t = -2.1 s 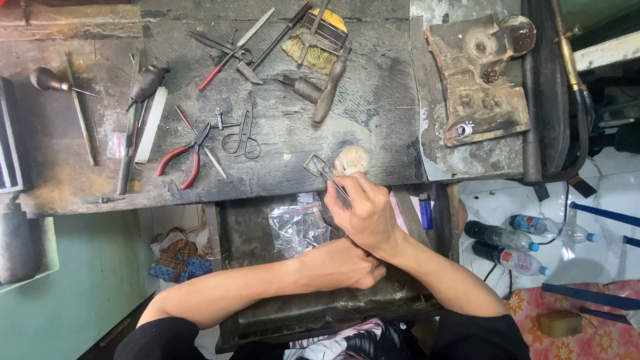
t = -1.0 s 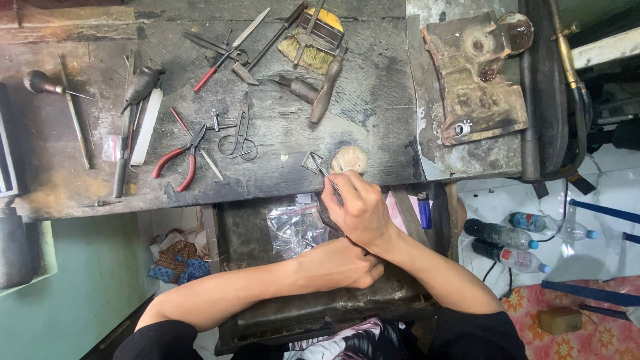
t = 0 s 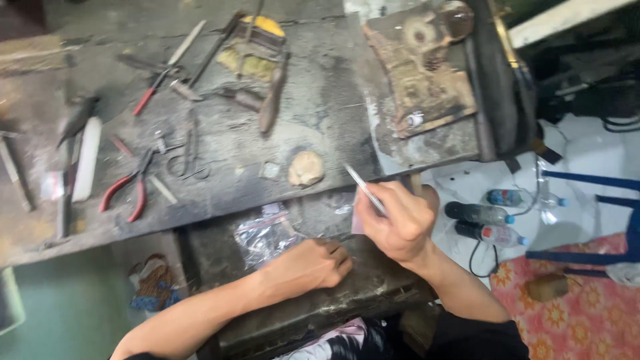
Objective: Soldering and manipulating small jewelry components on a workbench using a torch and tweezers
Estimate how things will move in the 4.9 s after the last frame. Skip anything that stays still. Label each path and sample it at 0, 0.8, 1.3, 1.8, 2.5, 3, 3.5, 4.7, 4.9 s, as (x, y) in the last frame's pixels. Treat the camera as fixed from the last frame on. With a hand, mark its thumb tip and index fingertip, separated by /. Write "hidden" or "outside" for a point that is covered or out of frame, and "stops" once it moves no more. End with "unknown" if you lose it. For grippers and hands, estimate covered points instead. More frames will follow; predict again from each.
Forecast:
metal tweezers: (364, 188) (445, 144) (441, 143) (442, 141) (443, 142) (370, 161) (467, 132) (451, 124) (451, 124)
left hand: (335, 261)/(337, 265) (334, 256)/(341, 254) stops
right hand: (361, 188)/(365, 187) (439, 144)/(440, 150) (436, 143)/(438, 151) (438, 142)/(439, 150) (437, 145)/(441, 149) (364, 165)/(366, 159) (463, 140)/(466, 134) (454, 120)/(453, 122) (455, 118)/(452, 122)

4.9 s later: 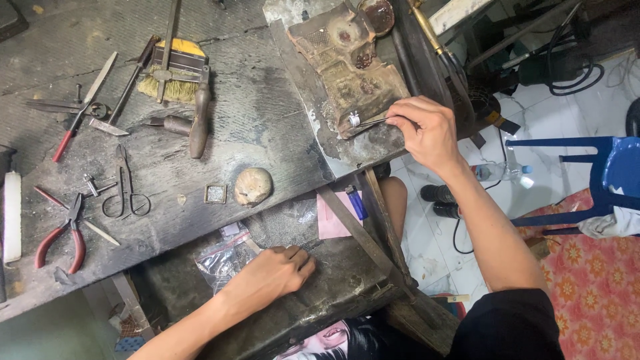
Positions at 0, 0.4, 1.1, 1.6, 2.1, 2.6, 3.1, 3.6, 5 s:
metal tweezers: (381, 120) (382, 120) (382, 113) (381, 113) (393, 111) (285, 144) stops
brass gas torch: (420, 18) (420, 18) (420, 18) (420, 18) (420, 18) (420, 18) (419, 23) (465, 78) (387, 173)
blue lighter: (356, 204) (356, 204) (356, 204) (356, 204) (356, 204) (356, 204) (356, 204) (356, 204) (372, 196)
left hand: (298, 268)/(304, 264) (299, 268)/(304, 265) (296, 267)/(304, 264) (295, 266)/(305, 263) (297, 267)/(305, 263) (322, 295)/(339, 281) outside (422, 266)/(413, 226) (399, 224)/(415, 229)
right hand: (390, 113)/(388, 116) (392, 112)/(387, 117) (397, 99)/(386, 107) (392, 103)/(386, 104) (408, 104)/(406, 103) (352, 131)/(343, 136) (428, 54)/(440, 43) (459, 117)/(468, 119) (365, 208)/(363, 189)

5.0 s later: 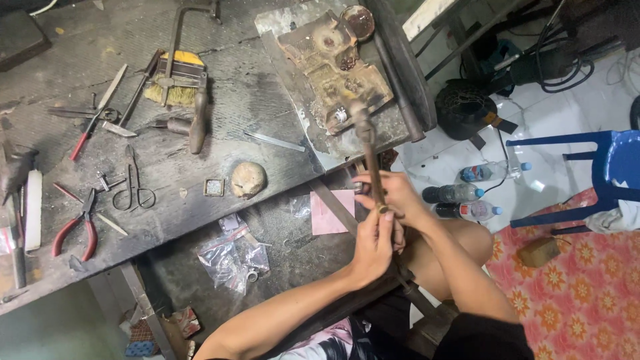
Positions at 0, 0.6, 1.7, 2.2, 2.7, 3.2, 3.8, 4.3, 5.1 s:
brass gas torch: (372, 165) (408, 161) (395, 169) (395, 170) (384, 175) (390, 174) (405, 174) (400, 168) (403, 166)
blue lighter: (361, 188) (422, 146) hidden (382, 141) (353, 211) stops
left hand: (387, 213)/(403, 218) (409, 227)/(404, 207) (408, 232)/(402, 210) (409, 235)/(403, 213) (405, 232)/(396, 212) (408, 243)/(392, 209) (237, 191)/(223, 165) (296, 260)/(282, 244) (296, 259)/(272, 251)
right hand: (357, 202)/(354, 184) (405, 149)/(403, 146) (371, 128)/(377, 123) (370, 153)/(379, 135) (374, 194)/(366, 181) (403, 224)/(407, 207) (425, 219)/(433, 212) (419, 215)/(424, 210) (421, 211)/(425, 207)

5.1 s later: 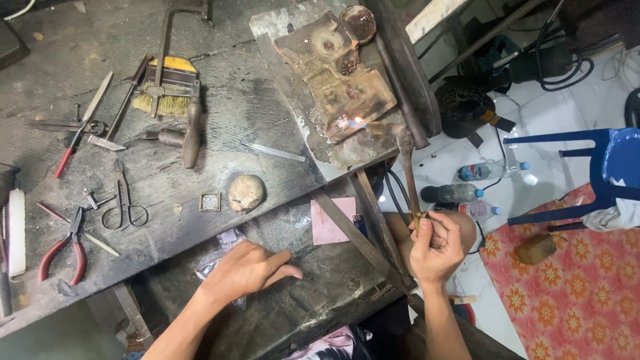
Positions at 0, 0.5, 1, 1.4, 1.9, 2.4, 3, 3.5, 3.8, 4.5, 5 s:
left hand: (299, 272)/(273, 263) (296, 268)/(268, 262) (294, 260)/(269, 259) (293, 257)/(268, 258) (292, 257)/(267, 258) (288, 254)/(272, 262) stops

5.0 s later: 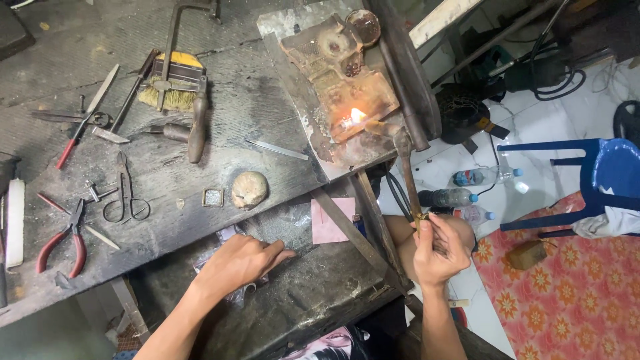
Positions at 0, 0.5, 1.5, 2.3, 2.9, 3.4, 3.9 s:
left hand: (286, 253)/(270, 258) (287, 252)/(271, 258) (291, 254)/(265, 256) (294, 252)/(286, 242) (302, 210)/(313, 173) (291, 215)/(312, 176) (255, 246)/(292, 230)

